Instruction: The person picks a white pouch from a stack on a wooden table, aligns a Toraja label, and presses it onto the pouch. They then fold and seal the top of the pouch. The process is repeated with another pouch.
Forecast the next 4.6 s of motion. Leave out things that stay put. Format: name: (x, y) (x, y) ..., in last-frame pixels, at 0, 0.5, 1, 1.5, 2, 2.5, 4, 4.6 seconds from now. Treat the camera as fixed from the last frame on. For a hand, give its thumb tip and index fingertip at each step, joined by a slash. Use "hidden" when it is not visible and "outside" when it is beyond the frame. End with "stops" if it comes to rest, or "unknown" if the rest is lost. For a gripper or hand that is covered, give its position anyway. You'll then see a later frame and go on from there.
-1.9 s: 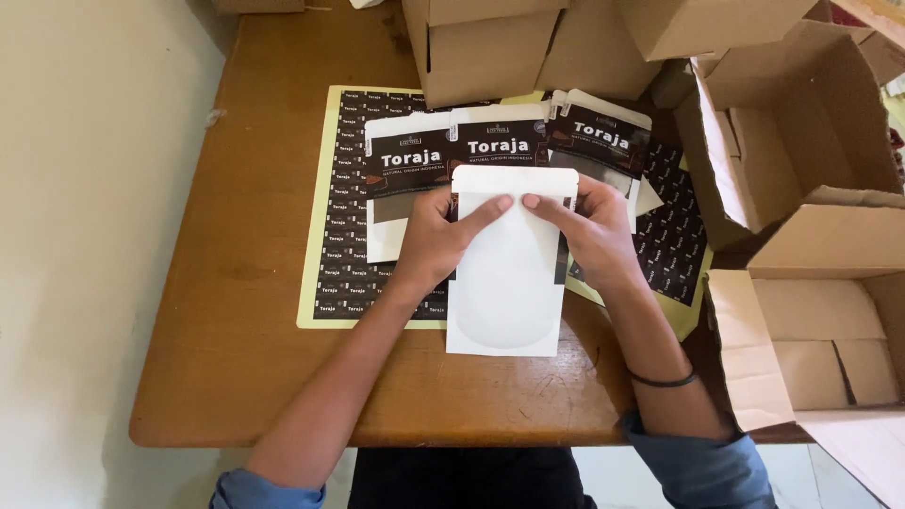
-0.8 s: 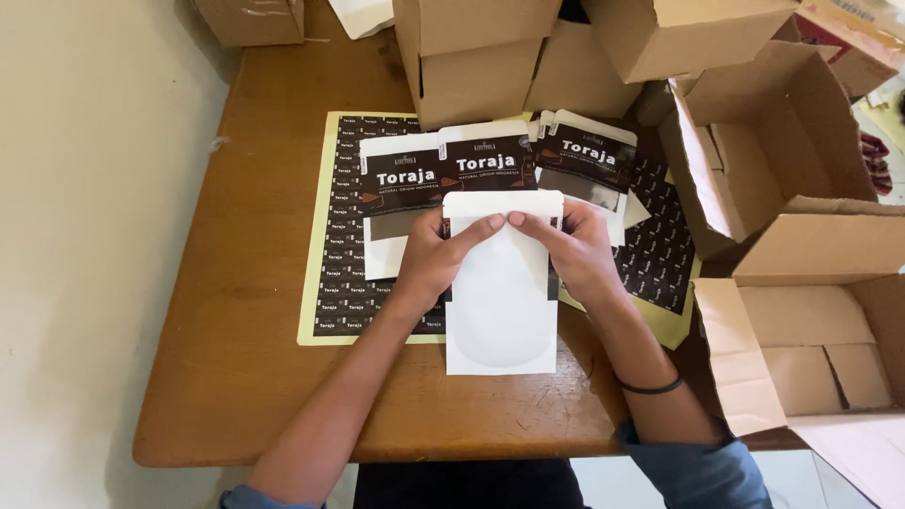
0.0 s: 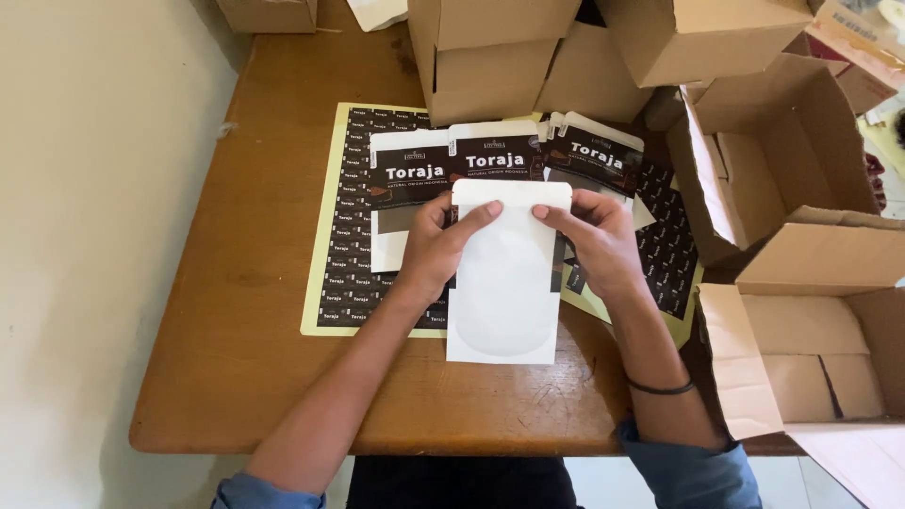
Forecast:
left hand: (507, 204)/(492, 211) (503, 200)/(489, 205) (499, 201)/(489, 202) (490, 195)/(483, 198) (477, 194)/(483, 206) (478, 203)/(481, 208) (517, 212)/(502, 217) (517, 209)/(502, 214)
right hand: (523, 215)/(534, 210) (526, 206)/(536, 204) (535, 203)/(544, 199) (542, 198)/(548, 194) (552, 199)/(552, 205) (538, 197)/(545, 204) (520, 212)/(530, 217) (519, 211)/(527, 211)

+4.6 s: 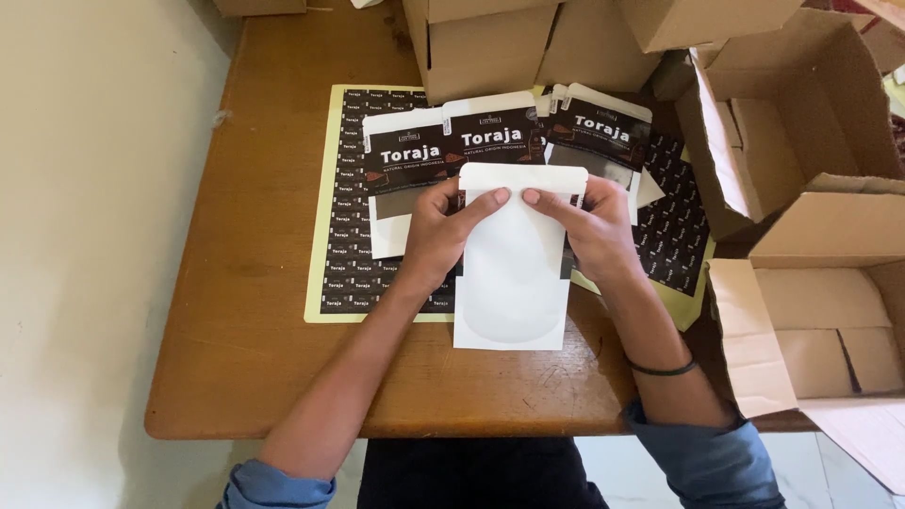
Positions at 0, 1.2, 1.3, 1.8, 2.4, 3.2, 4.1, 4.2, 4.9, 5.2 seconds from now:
white pouch with dark label edges: (516, 256) (508, 252) (506, 249) (508, 249) (510, 247) (515, 256) (515, 258) (517, 257) (523, 224) (518, 221)
left hand: (515, 190)/(500, 195) (505, 185)/(491, 191) (505, 181)/(491, 188) (500, 175)/(489, 178) (467, 174)/(479, 198) (465, 175)/(474, 226) (518, 195)/(499, 217) (525, 198)/(502, 217) (529, 223)/(509, 188) (511, 188)/(497, 189)
right hand: (517, 192)/(527, 191) (529, 194)/(539, 193) (532, 194)/(543, 193) (535, 184)/(545, 188) (558, 173)/(555, 198) (554, 169)/(554, 219) (508, 196)/(525, 201) (512, 197)/(528, 200) (550, 168)/(553, 174) (524, 191)/(536, 186)

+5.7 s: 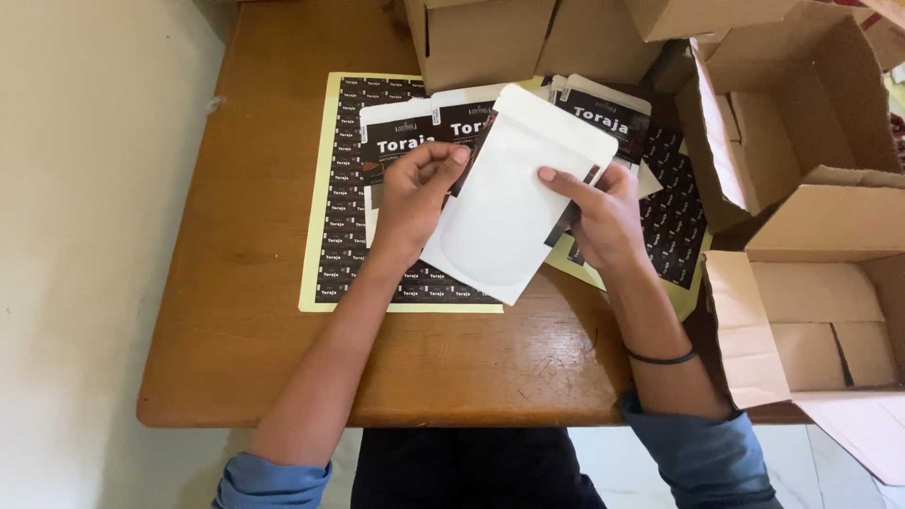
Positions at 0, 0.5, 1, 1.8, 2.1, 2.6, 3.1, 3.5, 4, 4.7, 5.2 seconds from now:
white pouch with dark label edges: (516, 194) (467, 252) (473, 265) (456, 261) (448, 258) (445, 261) (471, 257) (476, 255) (474, 257) (483, 261) (485, 266)
left hand: (462, 149)/(465, 149) (466, 190)/(467, 185) (486, 192)/(481, 201) (484, 190)/(478, 199) (487, 185)/(477, 196) (496, 192)/(485, 200) (491, 194)/(484, 202) (485, 188)/(477, 198) (484, 193)/(477, 203) stops
right hand: (536, 169)/(544, 155) (554, 182)/(526, 162) (525, 212)/(523, 197) (524, 204)/(521, 208) (515, 203)/(514, 209) (511, 202)/(507, 207) (520, 193)/(518, 194) (523, 193)/(521, 189) (516, 198)/(516, 195) (516, 214)/(514, 212) (519, 216)/(514, 216)

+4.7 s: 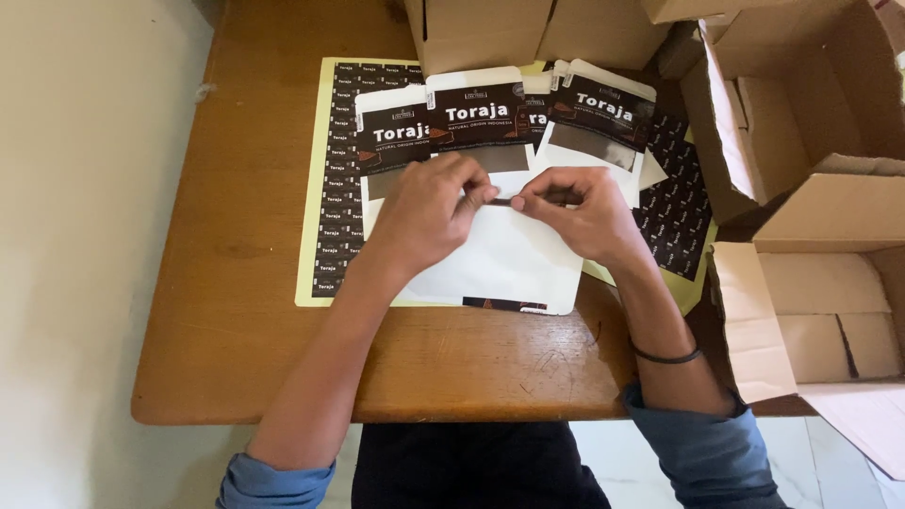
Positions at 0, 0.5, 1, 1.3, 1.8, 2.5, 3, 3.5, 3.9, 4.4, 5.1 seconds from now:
white pouch with dark label edges: (485, 254) (487, 260) (489, 271) (486, 267) (482, 259) (474, 250) (476, 247) (470, 247) (466, 249) (456, 248) (460, 236)
left hand: (492, 188)/(479, 194) (490, 190)/(476, 198) (500, 204)/(484, 207) (496, 203)/(478, 209) (501, 198)/(485, 204) (505, 191)/(488, 198) (509, 187)/(482, 195) (501, 181)/(485, 191) (496, 179)/(484, 190) (504, 181)/(492, 190) (469, 143)/(466, 153)
right hand: (519, 206)/(518, 203) (522, 208)/(517, 208) (521, 220)/(519, 226) (520, 223)/(514, 228) (524, 211)/(518, 217) (520, 207)/(515, 209) (524, 203)/(516, 205) (526, 201)/(521, 204) (526, 194)/(521, 196) (529, 189)/(521, 191) (528, 195)/(521, 203)

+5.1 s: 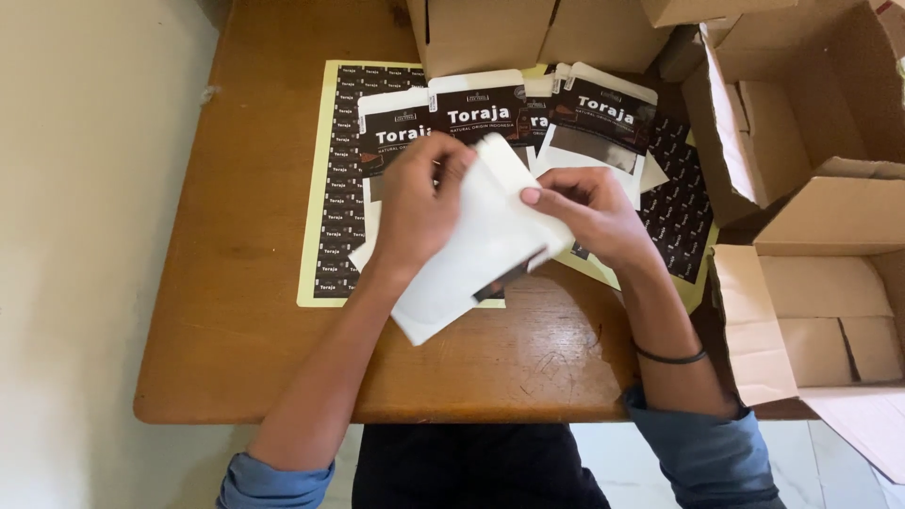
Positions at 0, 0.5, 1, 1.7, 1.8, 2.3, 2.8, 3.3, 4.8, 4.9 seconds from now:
white pouch with dark label edges: (460, 238) (483, 200) (495, 213) (502, 274) (504, 277) (504, 271) (501, 266) (504, 281) (490, 290) (491, 286)
left hand: (469, 145)/(466, 155) (429, 126)/(436, 133) (478, 151)/(468, 157) (497, 184)/(490, 185) (501, 191)/(494, 199) (498, 192)/(490, 209) (490, 199)/(487, 201) (483, 213)/(487, 214) (473, 237)/(471, 247) (477, 234)/(475, 243)
right hand: (528, 197)/(521, 205) (544, 170)/(537, 168) (546, 161)/(541, 167) (512, 208)/(503, 211) (510, 211)/(501, 214) (517, 214)/(508, 214) (516, 215)/(508, 221) (512, 227)/(509, 231) (514, 229)/(510, 239) (518, 222)/(513, 234)

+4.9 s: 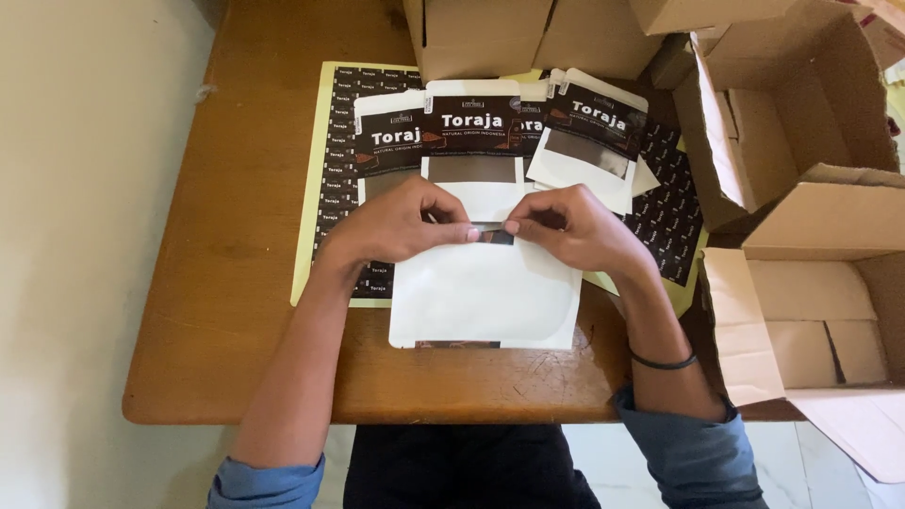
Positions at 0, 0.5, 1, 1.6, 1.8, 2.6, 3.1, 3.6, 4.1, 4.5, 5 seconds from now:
white pouch with dark label edges: (485, 288) (485, 276) (484, 251) (481, 244) (481, 258) (493, 220) (493, 227) (497, 230) (500, 243) (502, 252) (503, 204)
left hand: (472, 236)/(470, 245) (475, 217)/(476, 223) (472, 186)/(467, 193) (463, 174)/(460, 186) (471, 183)/(464, 194) (463, 161)/(459, 174) (463, 168)/(460, 176) (468, 170)/(465, 179) (478, 179)/(474, 187) (489, 189)/(482, 196) (459, 159)/(462, 156)
right hand: (512, 225)/(508, 237) (516, 221)/(510, 227) (521, 211)/(515, 217) (523, 209)/(514, 216) (516, 217)/(510, 225) (527, 195)/(523, 204) (531, 191)/(524, 196) (529, 183)/(522, 182) (531, 179)/(528, 176) (529, 179)/(528, 176) (573, 147)/(566, 146)

